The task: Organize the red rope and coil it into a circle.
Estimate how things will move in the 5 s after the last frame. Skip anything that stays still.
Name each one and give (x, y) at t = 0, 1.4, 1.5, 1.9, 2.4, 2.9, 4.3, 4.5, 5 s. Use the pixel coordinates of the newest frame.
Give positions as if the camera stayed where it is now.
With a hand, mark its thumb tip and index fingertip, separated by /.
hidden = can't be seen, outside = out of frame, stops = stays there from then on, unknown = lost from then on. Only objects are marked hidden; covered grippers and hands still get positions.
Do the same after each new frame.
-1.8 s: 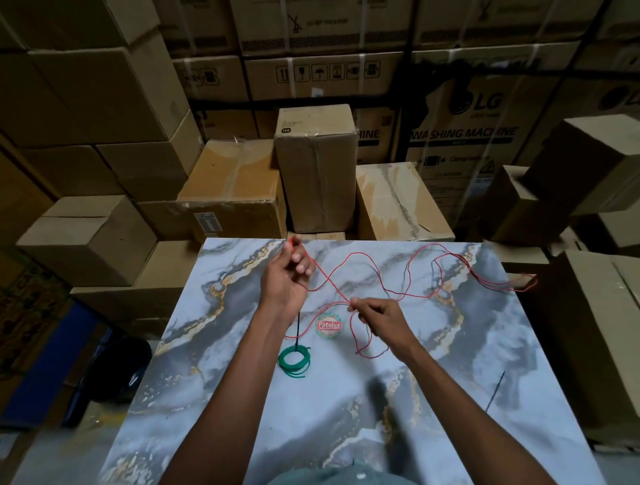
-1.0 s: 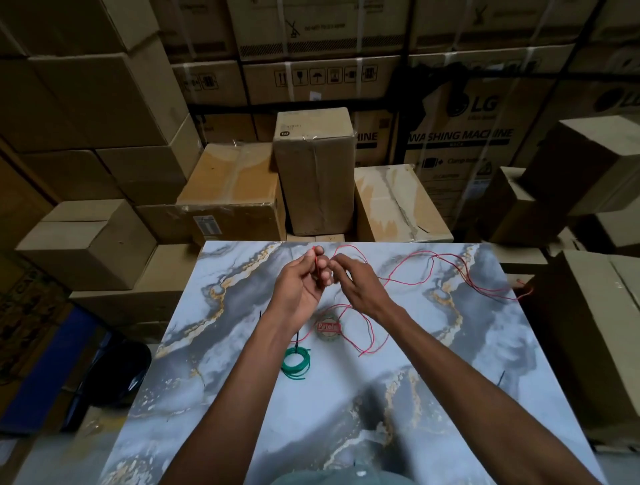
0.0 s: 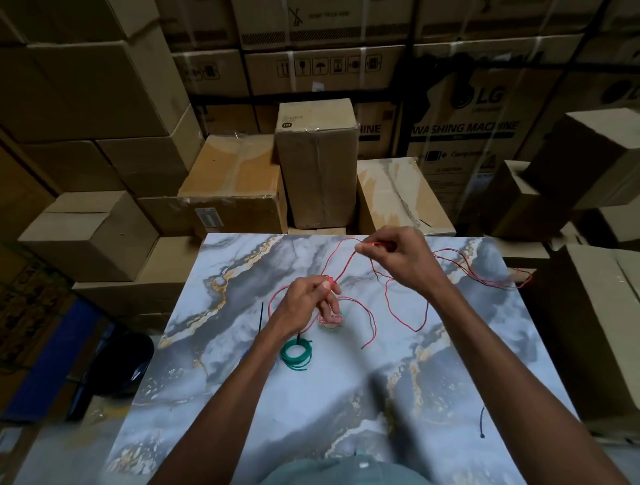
red rope: (345, 272) (330, 267) (330, 267) (332, 287) (321, 294) (338, 289) (335, 266) (329, 261) (306, 281)
left hand: (328, 281)/(337, 295) (311, 260)/(313, 262) (311, 259)/(312, 260) (276, 249)/(288, 238) (265, 253)/(277, 245) (327, 288)/(337, 302) (320, 250)/(328, 254) (278, 232)/(281, 226) (234, 243)/(247, 230)
right hand: (356, 247)/(359, 246) (345, 262)/(349, 281) (348, 271)/(354, 288) (357, 298)/(351, 312) (344, 313)/(338, 313) (374, 235)/(372, 238) (333, 259)/(330, 260) (340, 270)/(335, 286) (355, 305)/(342, 301)

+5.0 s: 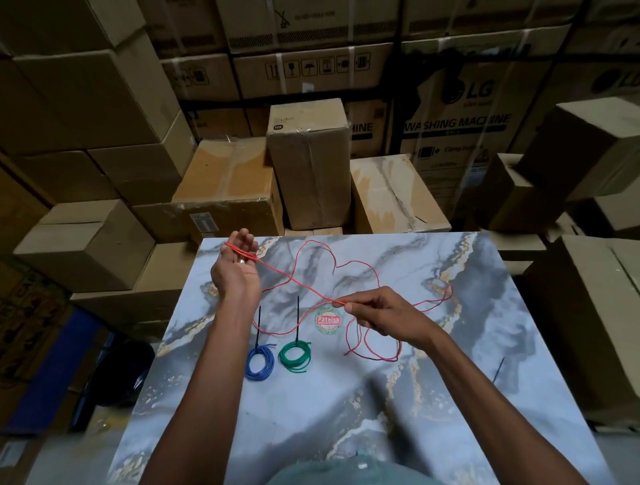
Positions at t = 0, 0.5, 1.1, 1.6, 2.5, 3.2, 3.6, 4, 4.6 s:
red rope: (300, 283) (324, 281) (329, 284) (337, 276) (320, 269) (305, 289) (323, 292) (331, 293) (330, 293)
left hand: (227, 248)/(239, 234) (295, 267)/(310, 267) (313, 271)/(327, 286) (255, 248)/(264, 250) (280, 250)/(289, 247) (249, 252)/(261, 239) (291, 275)/(302, 272) (321, 294)/(335, 306) (312, 279)/(317, 290)
right hand: (350, 306)/(337, 302) (338, 267)/(332, 270) (365, 256)/(365, 267) (390, 296)/(394, 313) (345, 281)/(347, 301) (347, 324)/(340, 321) (340, 292)/(334, 293) (365, 251)/(362, 252) (329, 283)/(322, 261)

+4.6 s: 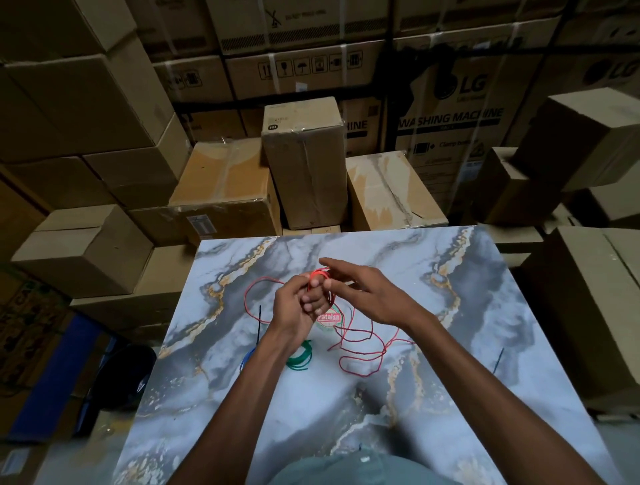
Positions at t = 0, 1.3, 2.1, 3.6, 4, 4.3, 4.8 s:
red rope: (328, 290) (346, 287) (358, 293) (321, 286) (323, 296) (324, 298) (301, 282)
left hand: (310, 276)/(315, 287) (327, 272)/(337, 285) (339, 279)/(341, 286) (299, 272)/(305, 276) (307, 281)/(316, 280) (311, 281)/(322, 280) (282, 269)/(280, 267)
right hand: (326, 280)/(319, 259) (343, 272)/(343, 265) (369, 262)/(387, 282) (327, 269)/(323, 266) (325, 284)/(321, 283) (327, 291)/(323, 291) (349, 299)/(343, 300)

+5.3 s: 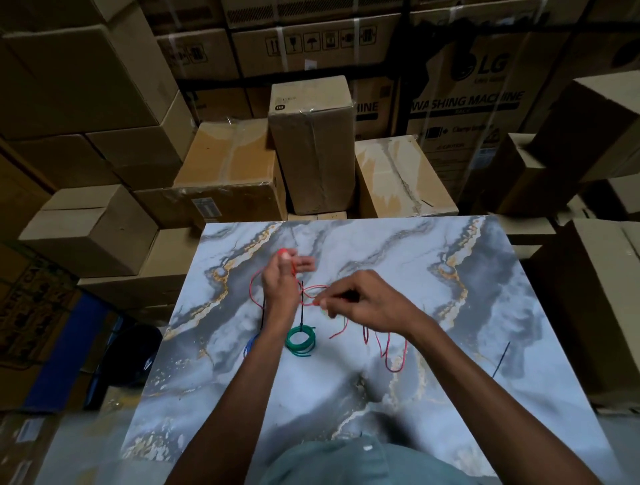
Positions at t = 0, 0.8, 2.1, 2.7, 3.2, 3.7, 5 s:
red rope: (300, 280) (311, 269) (305, 250) (292, 272) (331, 288) (309, 265) (303, 246)
left hand: (282, 253)/(297, 257) (285, 243)/(290, 259) (279, 230)/(292, 226) (266, 245)/(278, 238) (323, 274)/(345, 287) (283, 250)/(291, 254) (278, 231)/(286, 231)
right hand: (323, 302)/(315, 303) (391, 254)/(396, 266) (354, 268)/(348, 271) (324, 310)/(321, 312) (343, 235)/(351, 239) (372, 263)/(385, 296) (361, 251)/(360, 266)

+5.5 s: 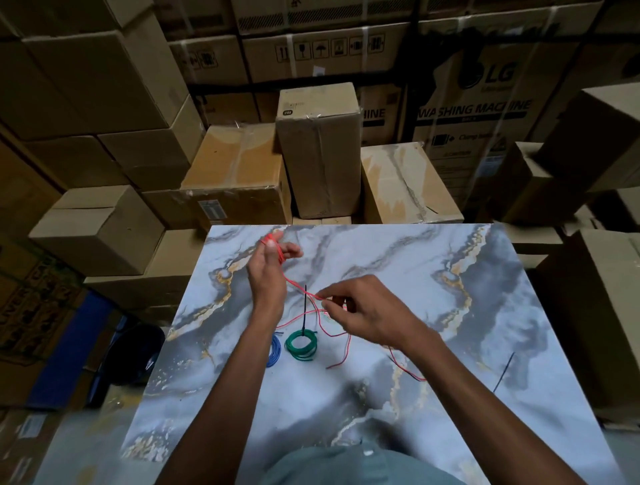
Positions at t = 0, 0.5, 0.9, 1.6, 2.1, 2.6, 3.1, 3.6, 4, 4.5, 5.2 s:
red rope: (282, 260) (324, 280) (288, 255) (266, 289) (302, 283) (318, 293) (305, 257) (244, 241) (239, 235) (296, 255) (327, 288)
left hand: (271, 238)/(285, 237) (321, 266)/(324, 289) (285, 244)/(296, 258) (265, 287)/(262, 300) (310, 275)/(302, 297) (318, 274)/(311, 298) (283, 240)/(296, 245) (220, 235)/(230, 223) (216, 227)/(232, 216) (298, 256)/(308, 262) (316, 266)/(316, 284)
right hand: (325, 301)/(315, 297) (349, 247)/(356, 259) (363, 269)/(332, 282) (422, 240)/(419, 242) (356, 271)/(347, 256) (350, 241)/(380, 268) (357, 275)/(365, 286) (360, 303)/(369, 308) (353, 324)/(345, 328) (362, 263)/(367, 282) (357, 257)/(352, 243)

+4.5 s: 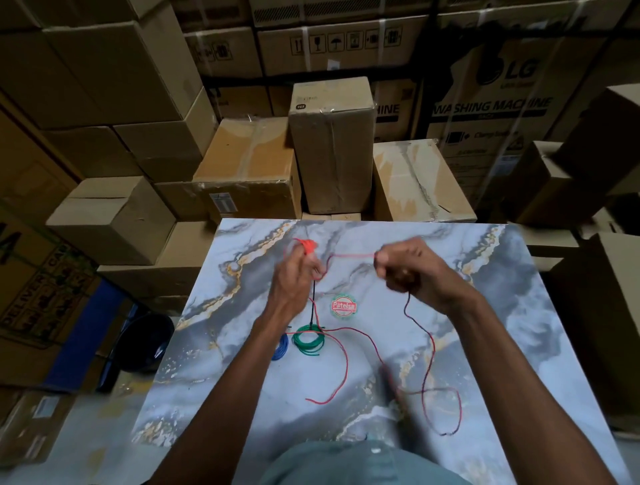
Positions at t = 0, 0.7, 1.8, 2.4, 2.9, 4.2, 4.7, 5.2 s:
red rope: (308, 250) (337, 284) (274, 248) (328, 270) (334, 293) (342, 287) (294, 267) (289, 251)
left hand: (310, 251)/(319, 257) (328, 262)/(327, 279) (251, 239)/(270, 234) (322, 262)/(338, 272) (327, 275)/(330, 297) (333, 265)/(336, 280) (279, 250)/(280, 258) (269, 236)/(285, 235)
right hand: (375, 259)/(379, 279) (368, 254)/(363, 239) (378, 283)/(371, 282) (350, 267)/(344, 266) (385, 252)/(413, 266) (351, 279)/(347, 279) (396, 264)/(401, 274) (338, 322)/(333, 323)

